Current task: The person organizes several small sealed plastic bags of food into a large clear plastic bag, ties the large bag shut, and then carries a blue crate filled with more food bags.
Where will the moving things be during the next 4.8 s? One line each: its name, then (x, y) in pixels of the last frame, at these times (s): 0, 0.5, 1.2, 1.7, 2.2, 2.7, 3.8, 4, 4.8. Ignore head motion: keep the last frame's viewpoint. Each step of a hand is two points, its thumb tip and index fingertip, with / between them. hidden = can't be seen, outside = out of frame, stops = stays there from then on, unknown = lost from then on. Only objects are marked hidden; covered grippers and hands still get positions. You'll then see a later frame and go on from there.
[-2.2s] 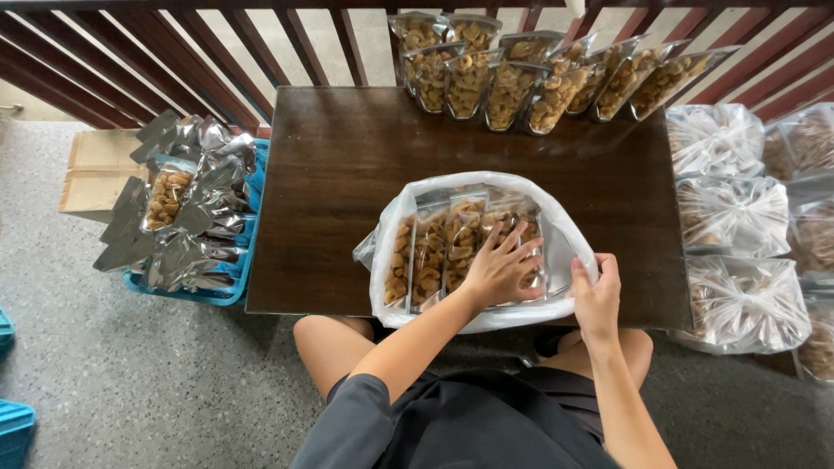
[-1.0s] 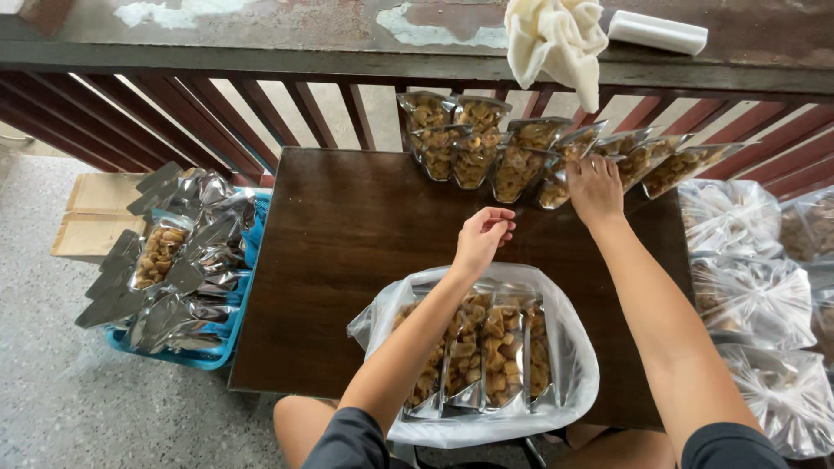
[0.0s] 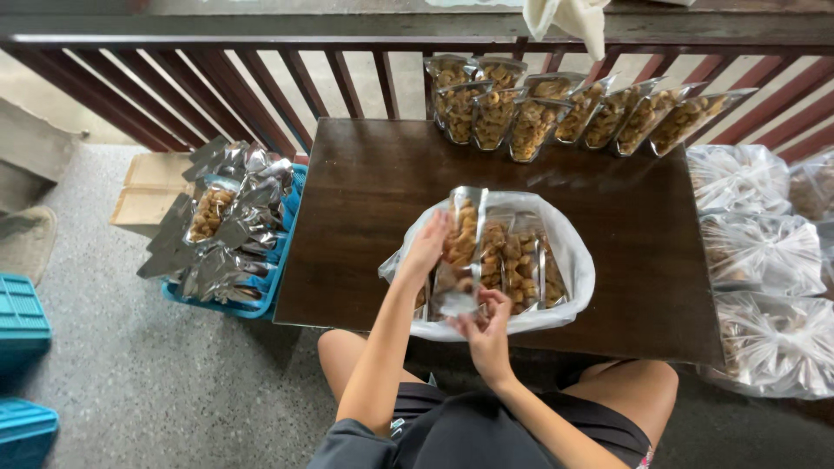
sealed foil snack pouch: (461, 250) (449, 269) (454, 263) (448, 259) stops
sealed foil snack pouch: (532, 129) (532, 129) (537, 134) (549, 225) (493, 263) (501, 257) (492, 264) stops
sealed foil snack pouch: (493, 119) (493, 119) (493, 119) (493, 119) (493, 119) (493, 119) (612, 207) (595, 250) (541, 253)
left hand: (447, 216)/(450, 212) (478, 256)/(444, 225) (479, 241)/(458, 215) (534, 251)/(513, 218) (528, 270)/(523, 247) (529, 225)/(524, 216) (575, 219)/(582, 202) (574, 262)/(576, 233) (555, 271)/(559, 263)
right hand: (471, 310)/(487, 294) (536, 270)/(530, 263) (555, 131)/(558, 124) (572, 279)/(605, 244) (481, 337)/(516, 294) (572, 221)/(570, 208) (667, 225)/(698, 203) (612, 303)/(653, 275) (568, 316)/(574, 296)

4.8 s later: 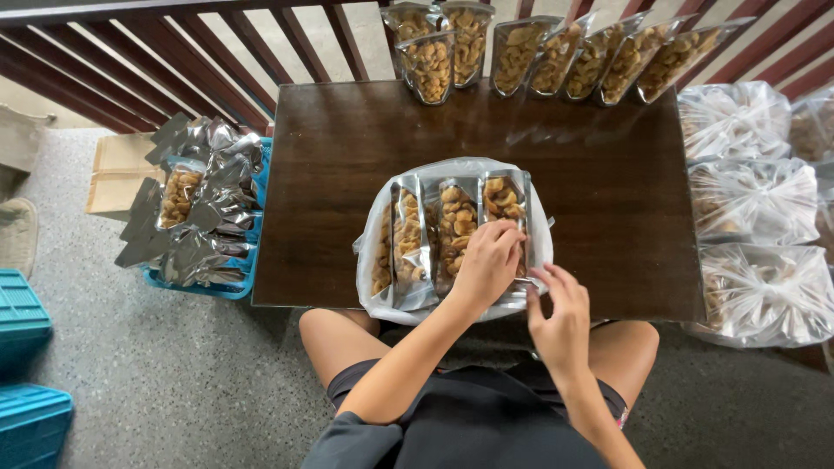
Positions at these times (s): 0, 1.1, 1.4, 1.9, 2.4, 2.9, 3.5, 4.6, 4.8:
large translucent plastic bag: (453, 241) (453, 241) (453, 241) (453, 241) (453, 241) (466, 247) (472, 246) (457, 258) (457, 258)
sealed foil snack pouch: (504, 224) (500, 226) (500, 226) (500, 226) (493, 249) (468, 244) stops
sealed foil snack pouch: (430, 69) (444, 73) (425, 92) (604, 221) (608, 228) (527, 237) (521, 229) (503, 231) (503, 231)
left hand: (514, 245)/(518, 236) (422, 60)/(427, 52) (477, 51)/(489, 38) (582, 331)/(616, 337) (513, 233)/(508, 222) (514, 169)/(521, 157) (522, 172)/(522, 172) (403, 65)/(409, 50) (405, 29)/(408, 9)
right hand: (527, 291)/(533, 270) (469, 76)/(461, 67) (540, 51)/(484, 86) (600, 259)/(608, 225) (592, 249)/(651, 206) (522, 248)/(551, 207) (522, 242)/(543, 198) (573, 227)/(595, 201) (574, 215)/(587, 195)

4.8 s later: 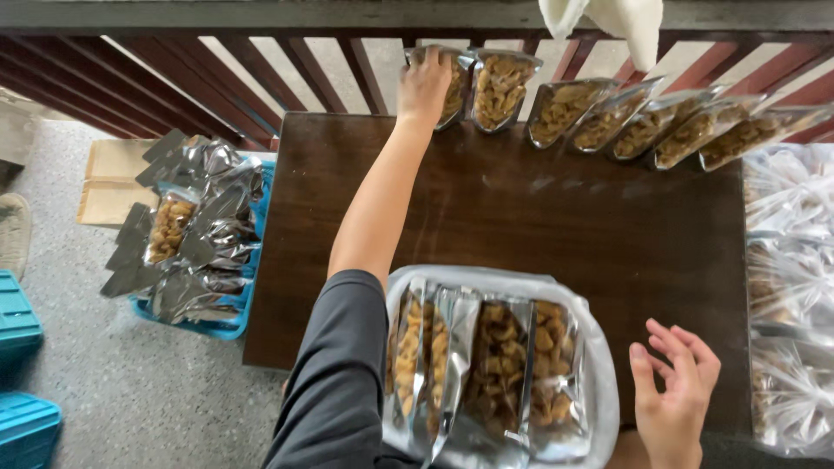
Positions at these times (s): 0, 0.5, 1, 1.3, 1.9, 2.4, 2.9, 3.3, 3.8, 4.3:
large translucent plastic bag: (498, 370) (498, 370) (498, 370) (498, 370) (497, 318) (491, 336) (481, 346) (483, 347) (483, 354) (483, 354)
sealed foil snack pouch: (446, 86) (431, 113) (591, 344) (541, 352) (400, 362) (384, 364) (384, 347) (377, 360) stops
left hand: (435, 80)/(440, 58) (415, 86)/(424, 76) (423, 300)/(413, 294) (411, 349)/(419, 340) (394, 317)/(377, 306) (359, 291)/(359, 302) (332, 294)/(331, 305) (348, 298)/(340, 308) (438, 404)/(416, 354) (465, 444)/(449, 381)
right hand: (635, 349)/(653, 326) (625, 334)/(632, 319) (512, 409)/(537, 369) (470, 458)/(570, 408) (375, 394)/(389, 358) (360, 377)/(375, 318) (362, 338)/(375, 281) (386, 375)/(412, 309) (460, 363)/(497, 319) (460, 363)/(472, 328)

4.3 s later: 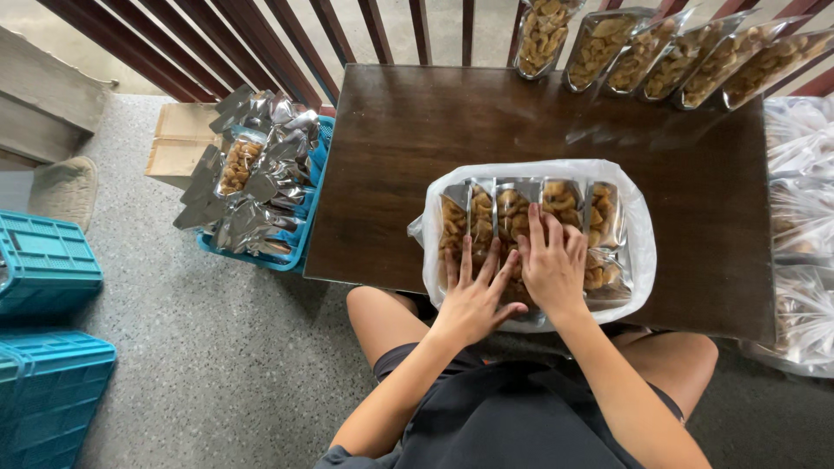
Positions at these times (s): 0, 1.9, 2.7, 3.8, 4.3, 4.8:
sealed foil snack pouch: (543, 35) (543, 35) (530, 259) (491, 234) (490, 230) (486, 221)
sealed foil snack pouch: (601, 48) (601, 48) (601, 48) (601, 48) (594, 53) (681, 121)
left hand: (524, 305)/(511, 252) (510, 188)/(522, 177) (473, 223)/(463, 193) (517, 179)/(504, 148) (522, 200)/(525, 168) (522, 218)/(520, 183)
right hand: (520, 241)/(534, 207) (588, 12)/(593, 10) (531, 178)/(535, 177) (627, 52)/(638, 29) (622, 21)/(623, 21) (756, 62)/(735, 47)

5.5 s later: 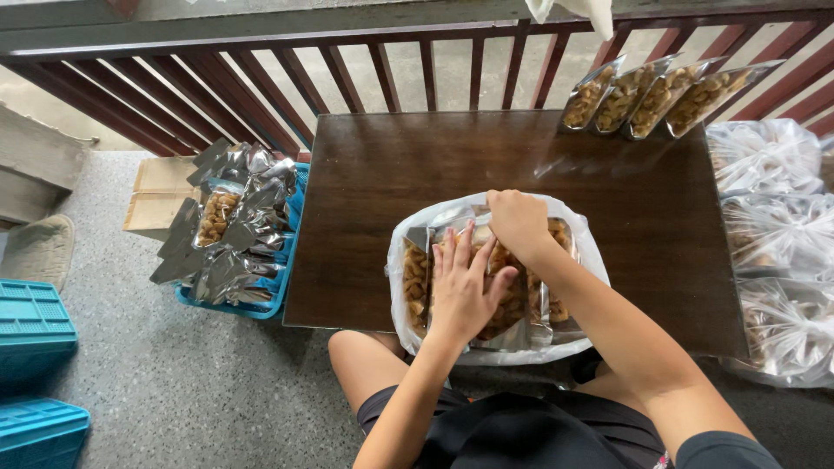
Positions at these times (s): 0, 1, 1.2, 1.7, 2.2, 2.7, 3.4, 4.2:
sealed foil snack pouch: (588, 100) (588, 100) (581, 106) (644, 214) (542, 284) (542, 275) (547, 273) (540, 281)
sealed foil snack pouch: (622, 100) (622, 100) (622, 100) (622, 100) (622, 100) (622, 100) (641, 110) (590, 298)
left hand: (502, 270)/(490, 234) (502, 274)/(513, 242) (501, 275)/(513, 242) (492, 276)/(505, 236) (553, 313)/(563, 259) (558, 300)/(569, 254) (582, 316)/(568, 263) (524, 297)/(558, 241)
right hand: (500, 211)/(496, 206) (606, 76)/(605, 67) (615, 80)/(617, 82) (648, 175)/(644, 146) (532, 212)/(514, 200) (650, 123)/(647, 100) (732, 90)/(730, 90) (569, 228)/(568, 226)

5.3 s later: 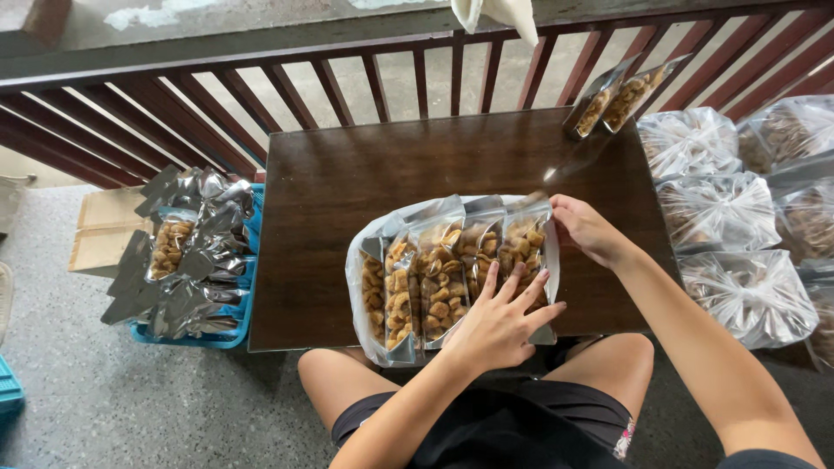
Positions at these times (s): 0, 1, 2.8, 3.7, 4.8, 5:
large translucent plastic bag: (452, 281) (456, 276) (414, 285) (463, 285) (453, 287) (457, 286)
sealed foil snack pouch: (524, 258) (522, 260) (508, 276) stops
sealed foil snack pouch: (596, 107) (596, 107) (555, 287) (385, 308) (377, 306) (377, 306)
left hand: (526, 346)/(563, 304) (522, 347)/(546, 280) (520, 350)/(482, 269) (351, 289)/(348, 287) (345, 310)/(338, 304) (348, 305)/(339, 302)
right hand: (549, 214)/(540, 216) (575, 275)/(563, 290) unknown

